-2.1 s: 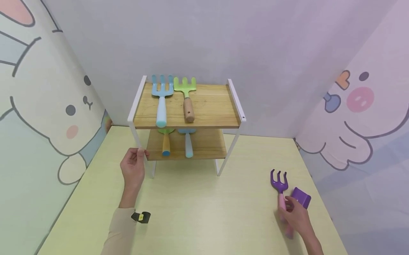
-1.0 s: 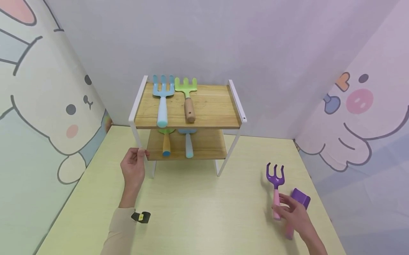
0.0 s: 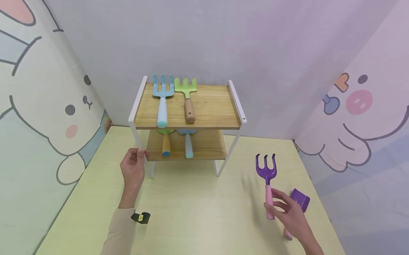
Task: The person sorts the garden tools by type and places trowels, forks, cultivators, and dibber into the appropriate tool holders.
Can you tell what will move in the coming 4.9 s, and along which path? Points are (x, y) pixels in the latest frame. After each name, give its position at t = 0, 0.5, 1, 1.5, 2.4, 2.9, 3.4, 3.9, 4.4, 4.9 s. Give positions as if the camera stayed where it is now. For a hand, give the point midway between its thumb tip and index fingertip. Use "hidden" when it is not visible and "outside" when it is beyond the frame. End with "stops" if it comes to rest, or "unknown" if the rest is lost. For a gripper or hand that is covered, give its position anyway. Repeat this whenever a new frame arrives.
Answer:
purple garden fork with pink handle: (268, 186) (263, 185) (259, 183) (254, 178) (236, 161) (232, 147) (230, 131) (227, 119) (223, 111) (220, 105)
right hand: (271, 200) (266, 201) (262, 199) (257, 197) (241, 180) (236, 167) (233, 150) (230, 136) (225, 125) (221, 116)

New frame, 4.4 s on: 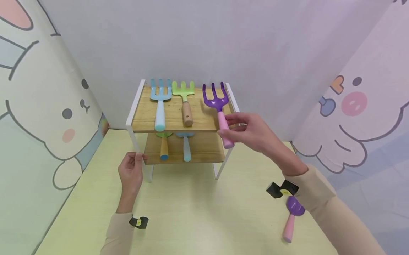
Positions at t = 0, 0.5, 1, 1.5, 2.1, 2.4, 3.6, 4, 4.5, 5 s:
purple garden fork with pink handle: (220, 113) (218, 108) (216, 106) stops
right hand: (222, 127) (219, 118) (217, 113) (214, 113) (223, 114) (226, 118) (237, 146) (239, 156) (245, 168) (251, 178)

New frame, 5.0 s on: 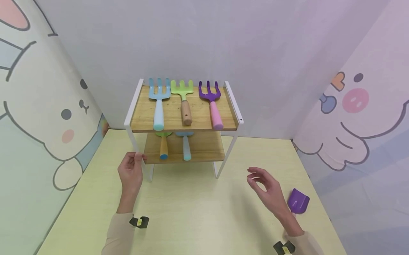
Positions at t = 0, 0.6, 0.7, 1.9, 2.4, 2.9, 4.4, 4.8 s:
purple trowel with pink handle: (295, 212) (295, 212) (295, 212) (295, 212) (295, 212) (294, 213) (280, 197) (274, 191)
right hand: (251, 177) (261, 189) (263, 191) (286, 213) (293, 221) (295, 223) (282, 208) (276, 203)

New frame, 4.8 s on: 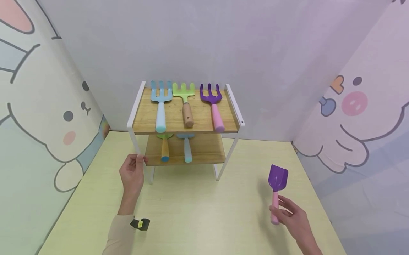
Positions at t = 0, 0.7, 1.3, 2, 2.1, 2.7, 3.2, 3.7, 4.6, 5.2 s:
purple trowel with pink handle: (275, 193) (266, 187) (260, 186) (246, 186) (244, 186) (231, 184) (225, 176) (219, 167) (214, 155) (212, 147)
right hand: (277, 205) (267, 199) (261, 199) (248, 201) (245, 201) (233, 199) (226, 190) (219, 180) (213, 164) (208, 157)

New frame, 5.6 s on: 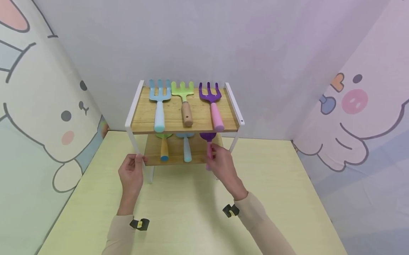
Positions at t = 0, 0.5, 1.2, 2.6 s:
right hand: (209, 159) (209, 156) (208, 148) (211, 152)

